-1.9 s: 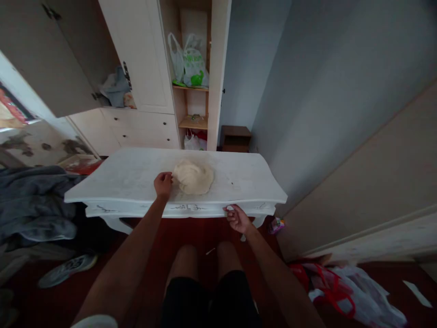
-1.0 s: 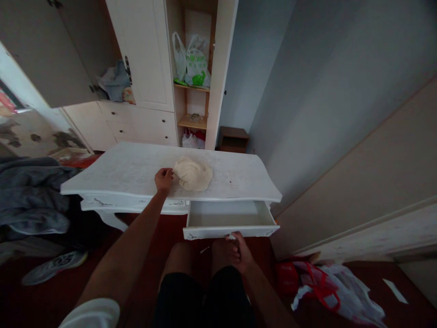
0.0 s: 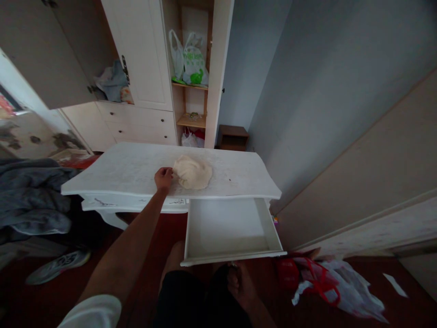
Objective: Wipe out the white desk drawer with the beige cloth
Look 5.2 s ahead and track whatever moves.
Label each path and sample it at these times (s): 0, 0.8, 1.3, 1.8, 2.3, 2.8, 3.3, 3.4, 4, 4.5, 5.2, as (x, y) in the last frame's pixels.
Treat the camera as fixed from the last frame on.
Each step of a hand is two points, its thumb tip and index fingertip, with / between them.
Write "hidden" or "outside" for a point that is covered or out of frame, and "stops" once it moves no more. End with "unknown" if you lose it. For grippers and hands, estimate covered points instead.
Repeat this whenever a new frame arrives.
beige cloth: (193, 172) (193, 172) (193, 172) (199, 175) (197, 176) (213, 226) (226, 205) (229, 204) (256, 207) (261, 239) (210, 232)
left hand: (170, 170)/(172, 170) (169, 170)/(171, 169) (172, 170)/(167, 164) (184, 179)/(199, 164) (189, 183)/(186, 170) (198, 225)/(199, 218) (218, 199)/(213, 199) (219, 198)/(214, 199) (253, 209)/(251, 199) (257, 242)/(262, 238) (204, 227)/(211, 221)
right hand: (234, 260)/(230, 268) (239, 262)/(231, 268) (251, 266)/(246, 278) (262, 257)/(258, 268) (265, 264)/(258, 270) (266, 272)/(258, 279) (271, 287)/(264, 297) (271, 287)/(265, 300) (271, 277)/(264, 286) (253, 261)/(245, 266) (246, 260)/(240, 266)

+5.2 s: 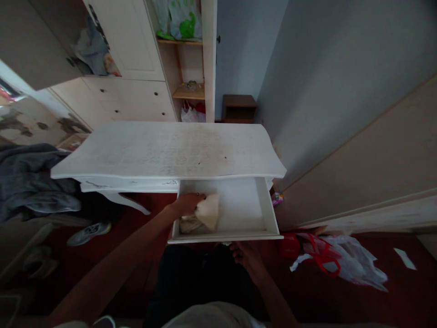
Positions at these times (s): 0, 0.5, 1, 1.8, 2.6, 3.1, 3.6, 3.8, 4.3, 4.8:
beige cloth: (203, 212) (209, 194) (208, 218) (191, 211) (177, 202) (169, 197) (164, 225) (162, 238) (168, 248) (206, 254)
left hand: (197, 208)/(205, 202) (202, 188)/(209, 186) (196, 211)/(210, 208) (178, 214)/(188, 205) unknown
right hand: (238, 242)/(233, 245) (232, 253)/(232, 244) (225, 251)/(227, 245) (220, 248)/(223, 246) (218, 246)/(224, 244) (218, 246)/(224, 244) (218, 246)/(224, 244) (220, 246)/(225, 244) (219, 247)/(224, 244) (231, 251)/(228, 242)

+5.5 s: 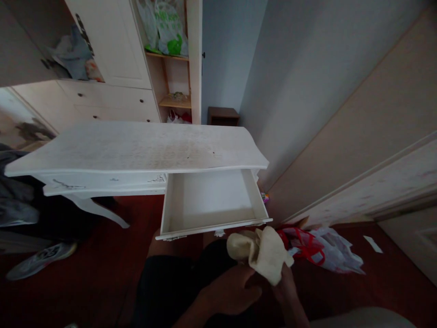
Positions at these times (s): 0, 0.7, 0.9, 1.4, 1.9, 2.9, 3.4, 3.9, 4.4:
beige cloth: (262, 252) (241, 238) (215, 244) (185, 265) (196, 264) (219, 234) (211, 195) (210, 196) (203, 203)
left hand: (261, 287)/(266, 269) (200, 249)/(203, 243) (189, 257)/(193, 248) (139, 280)/(134, 261) (153, 282)/(171, 264) (198, 227)/(193, 222) (168, 174)/(172, 180) (178, 178)/(166, 169) (202, 183)/(204, 177)
right hand: (275, 254)/(269, 245) (235, 242)/(236, 233) (218, 244)/(215, 236) (206, 250)/(191, 255) (213, 242)/(209, 247) (248, 208)/(247, 204) (253, 172)/(252, 170) (249, 172)/(249, 174) (218, 212)/(216, 178)

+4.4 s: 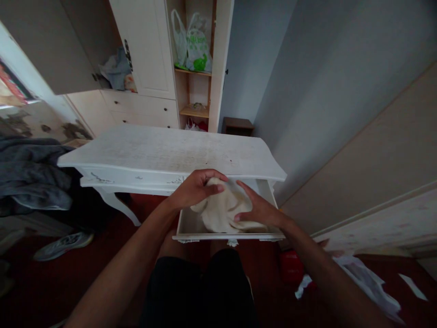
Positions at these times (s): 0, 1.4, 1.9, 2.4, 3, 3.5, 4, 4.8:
beige cloth: (223, 208) (216, 190) (242, 209) (266, 209) (262, 218) (296, 223) (297, 203) (286, 201)
left hand: (227, 187)/(227, 182) (224, 191)/(203, 180) (237, 205)/(245, 205) (249, 215)/(229, 200) (264, 216)/(255, 207) (275, 223)/(263, 216) unknown
right hand: (236, 219)/(235, 185) (240, 194)/(246, 173) (239, 219)/(254, 190) (267, 213)/(273, 196) (263, 241)/(281, 200) (300, 220)/(298, 207) (299, 201)/(304, 196) (289, 199)/(287, 193)

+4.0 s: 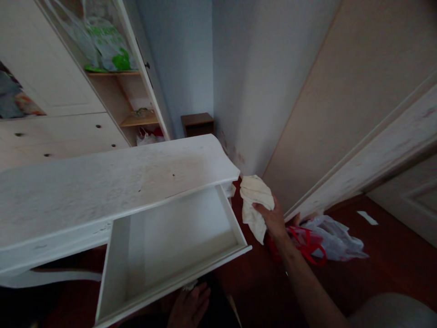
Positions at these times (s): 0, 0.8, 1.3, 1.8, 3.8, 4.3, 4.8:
beige cloth: (255, 203) (244, 205) (236, 213) hidden (268, 277) (255, 281) (242, 284)
right hand: (254, 202)/(261, 191) (245, 204)/(246, 192) (237, 210)/(236, 208) unknown

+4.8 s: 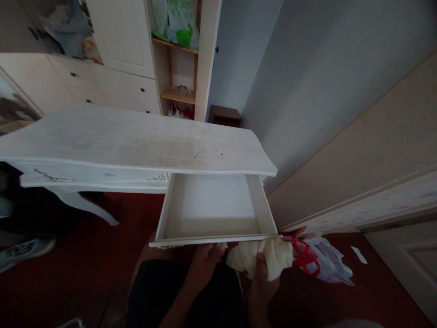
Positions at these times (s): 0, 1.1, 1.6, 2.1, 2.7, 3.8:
beige cloth: (261, 257) (242, 252) (166, 254) (124, 251) (137, 193) hidden
left hand: (224, 244)/(227, 250) (197, 250)/(200, 257) unknown
right hand: (258, 254)/(270, 250) (243, 239)/(246, 237) (164, 229)/(177, 206) (122, 263)/(127, 221) (162, 267)/(159, 249) (227, 235)/(226, 243)

